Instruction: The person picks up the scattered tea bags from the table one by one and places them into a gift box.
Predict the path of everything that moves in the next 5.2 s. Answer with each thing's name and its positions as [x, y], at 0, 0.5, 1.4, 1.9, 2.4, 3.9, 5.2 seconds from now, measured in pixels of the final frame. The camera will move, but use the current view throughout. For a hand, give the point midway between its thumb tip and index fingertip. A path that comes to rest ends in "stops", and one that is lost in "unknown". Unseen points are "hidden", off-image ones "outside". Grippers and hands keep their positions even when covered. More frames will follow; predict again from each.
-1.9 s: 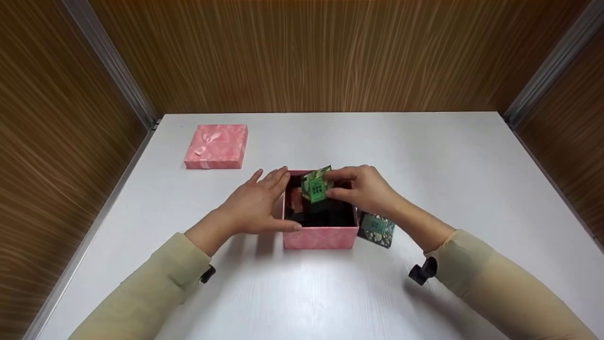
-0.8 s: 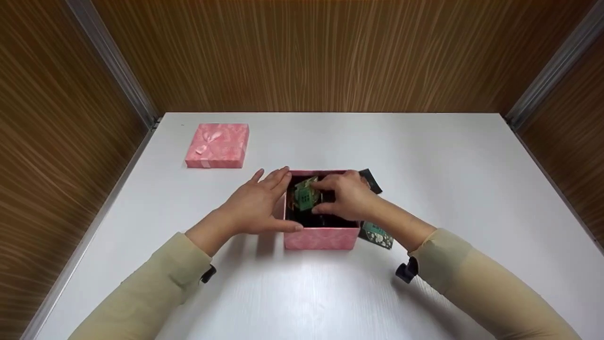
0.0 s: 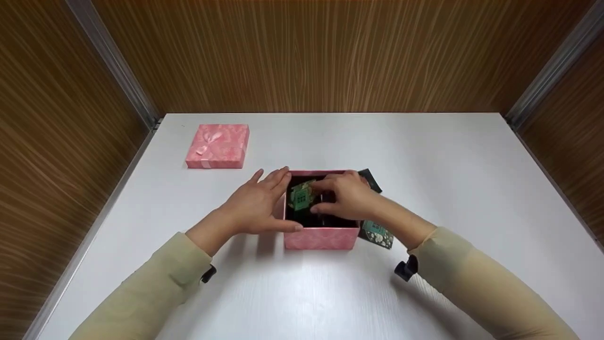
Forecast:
teal tea bag with white flowers: [377, 233] [377, 233] [377, 233] [376, 227] [377, 226] [387, 219] [355, 176]
right hand: [316, 195] [368, 161] [381, 204] [375, 211] [373, 213] [391, 205] [370, 169]

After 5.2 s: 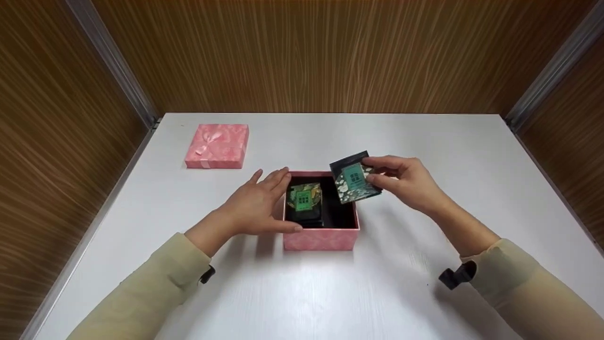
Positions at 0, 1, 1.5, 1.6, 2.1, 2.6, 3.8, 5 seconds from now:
teal tea bag with white flowers: [356, 178] [316, 193] [311, 194] [311, 195] [305, 201] stops
right hand: [371, 170] [331, 185] [325, 186] [324, 188] [319, 194] [321, 184] [367, 169] [377, 177]

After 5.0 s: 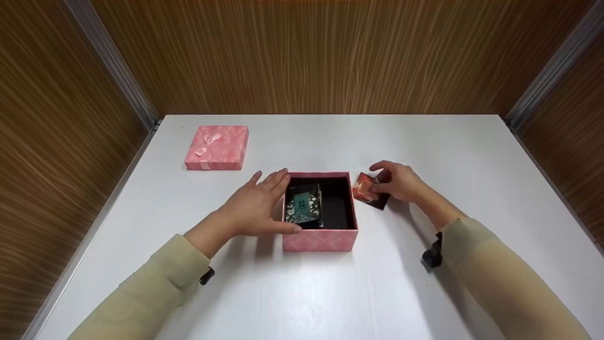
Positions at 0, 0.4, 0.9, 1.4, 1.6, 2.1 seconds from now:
red and black tea bag: [371, 191] [380, 194] [388, 189] [384, 170] [379, 167] [338, 185]
right hand: [376, 178] [387, 183] [395, 176] [395, 159] [391, 156] [352, 175]

